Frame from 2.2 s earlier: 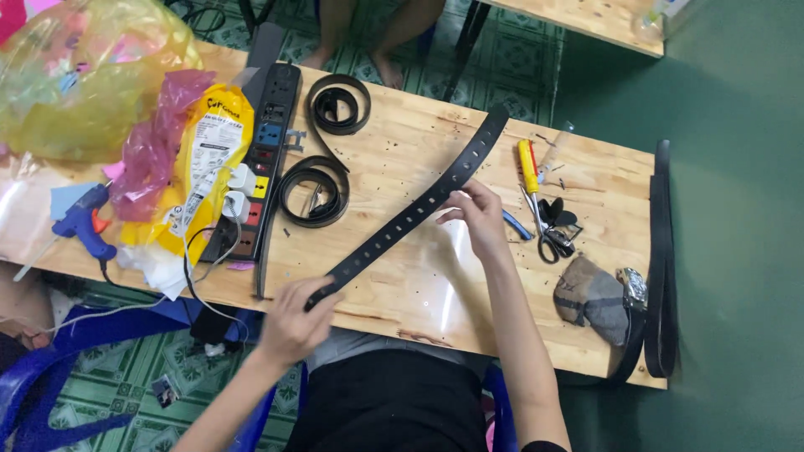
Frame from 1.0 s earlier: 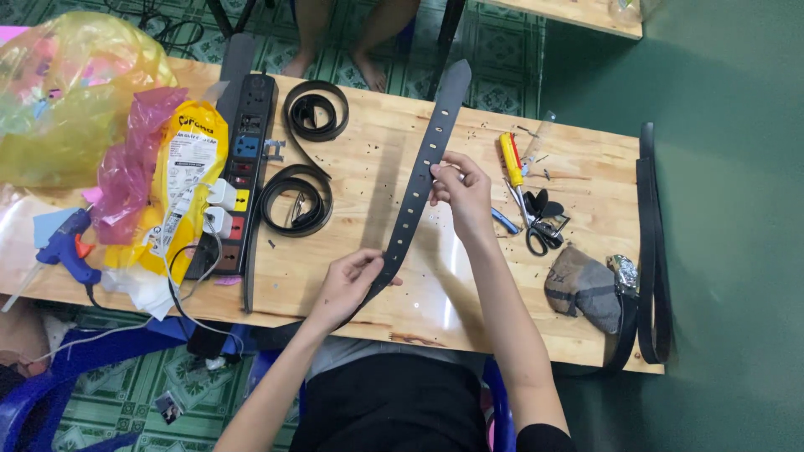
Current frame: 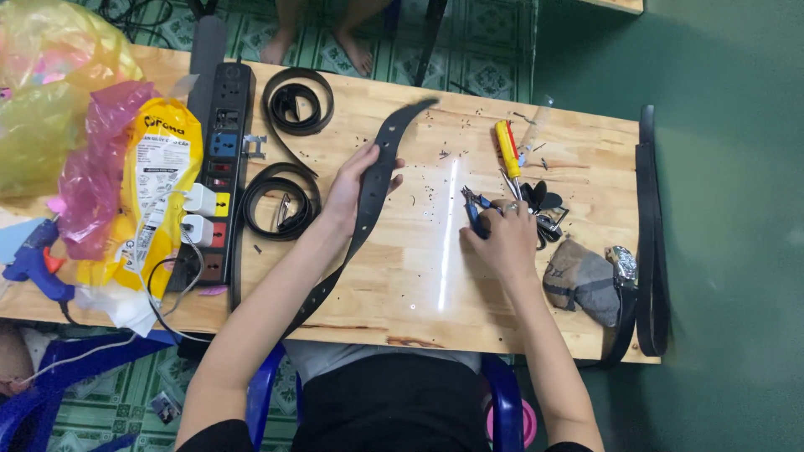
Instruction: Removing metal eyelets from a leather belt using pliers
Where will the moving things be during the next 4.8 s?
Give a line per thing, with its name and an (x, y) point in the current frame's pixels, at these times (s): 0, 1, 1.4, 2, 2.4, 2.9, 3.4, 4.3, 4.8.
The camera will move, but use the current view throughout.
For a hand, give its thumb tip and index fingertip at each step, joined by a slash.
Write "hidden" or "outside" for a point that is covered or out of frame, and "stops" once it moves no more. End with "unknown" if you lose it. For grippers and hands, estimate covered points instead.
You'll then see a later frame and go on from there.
black leather belt with holes: (368, 211) (400, 212) (415, 222) (431, 225) (411, 216) (416, 213) stops
blue-handled pliers: (476, 211) (461, 210) (458, 218) (474, 212) (459, 216) (448, 219) stops
left hand: (378, 148)/(387, 139) (393, 156)/(396, 151) (418, 170)/(420, 162) (436, 239)/(433, 212) (415, 215)/(413, 199) (420, 217)/(417, 204) stops
right hand: (467, 232)/(482, 218) (453, 222)/(457, 213) (425, 232)/(437, 221) (441, 217)/(456, 211) (445, 217)/(451, 195) (435, 220)/(446, 193) (436, 219)/(445, 194) (435, 219)/(446, 198) (442, 217)/(447, 195)

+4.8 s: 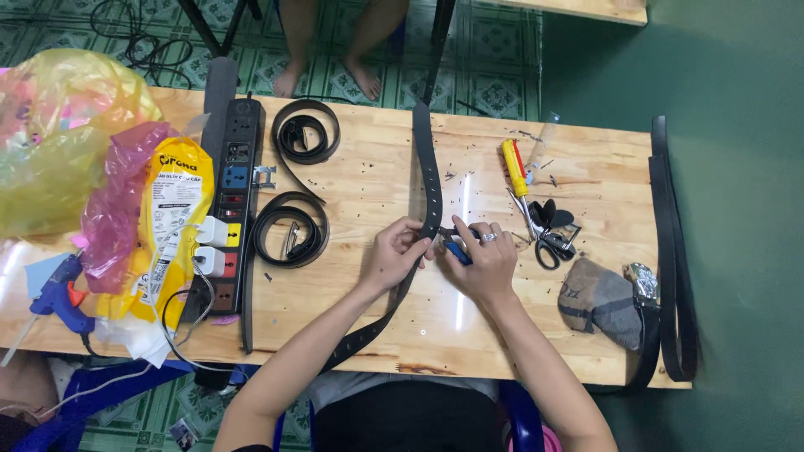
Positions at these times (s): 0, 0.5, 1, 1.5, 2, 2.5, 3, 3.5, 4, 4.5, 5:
left hand: (431, 241)/(430, 226) (430, 241)/(429, 228) (428, 240)/(432, 228) (429, 238)/(433, 224) (416, 227)/(420, 224) (425, 232)/(427, 223) (422, 233)/(421, 222) (421, 232)/(424, 221) (423, 235)/(426, 224) (422, 234)/(424, 223) (417, 230)/(421, 220)
right hand: (449, 240)/(453, 219) (448, 239)/(457, 219) (444, 247)/(452, 220) (440, 248)/(452, 223) (439, 252)/(450, 224) (435, 257)/(442, 231) (433, 260)/(441, 235) stops

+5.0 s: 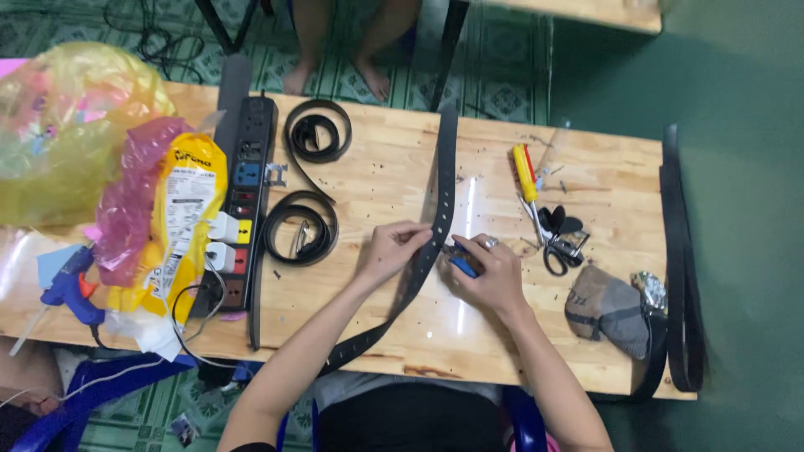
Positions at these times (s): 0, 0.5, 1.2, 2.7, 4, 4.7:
black leather belt with holes: (433, 245) (436, 248) (432, 244) (450, 256) (405, 231) (433, 240)
blue-handled pliers: (461, 260) (463, 260) (463, 258) (475, 253) stops
left hand: (428, 233)/(432, 222) (427, 238)/(432, 230) (426, 231)/(428, 226) (443, 276)/(447, 238) (419, 217)/(408, 184) (436, 240)/(437, 216)
right hand: (448, 264)/(454, 241) (450, 263)/(456, 238) (448, 262)/(454, 237) (457, 253)/(459, 238) (457, 249)/(467, 226) (457, 247)/(471, 225)

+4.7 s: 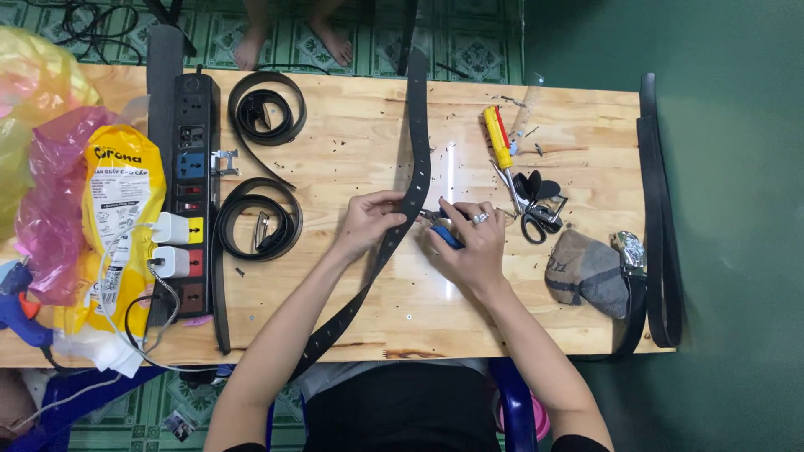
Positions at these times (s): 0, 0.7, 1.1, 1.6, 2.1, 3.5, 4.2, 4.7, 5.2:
right hand: (428, 228)/(441, 203) (424, 233)/(432, 210) (425, 232)/(433, 210) (431, 232)/(434, 214) (433, 235)/(440, 213) (425, 234)/(433, 215) (424, 239)/(432, 218) (428, 230)/(437, 207) (430, 223)/(439, 201)

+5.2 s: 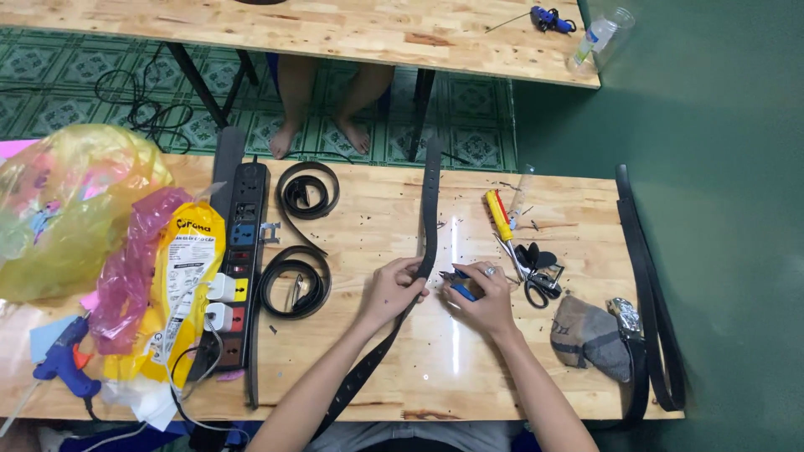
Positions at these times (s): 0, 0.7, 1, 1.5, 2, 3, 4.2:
blue-handled pliers: (460, 285) (450, 283) (453, 281) (470, 279) (458, 290) (460, 278) (479, 281)
left hand: (424, 286)/(425, 263) (416, 278)/(418, 259) (418, 278)/(418, 258) (419, 277)/(418, 257) (422, 277)/(422, 257) (416, 275)/(416, 263) (408, 262)/(405, 242)
right hand: (445, 286)/(453, 266) (437, 285)/(443, 265) (438, 283)/(446, 263) (457, 283)/(462, 265) (445, 293)/(446, 272) (455, 280)/(460, 266) (428, 303)/(434, 306)

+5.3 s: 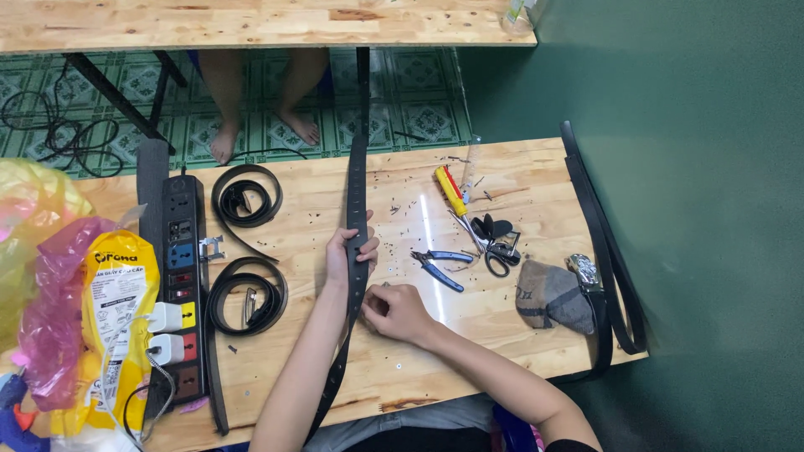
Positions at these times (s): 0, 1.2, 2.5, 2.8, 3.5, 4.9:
black leather belt with holes: (357, 279) (357, 272) (365, 270) (363, 270) (370, 272) (383, 269)
blue-handled pliers: (438, 265) (432, 260) (413, 274) stops
left hand: (356, 232)/(373, 212) (367, 261)/(364, 237) (375, 261)/(368, 243) (374, 260)/(368, 243) (380, 264)/(378, 252) (389, 277)/(390, 252)
right hand: (364, 306)/(367, 305) (427, 267)/(425, 252) (406, 281)/(400, 260) (404, 281)/(398, 262) (406, 272)/(407, 249) (405, 270)/(406, 254)

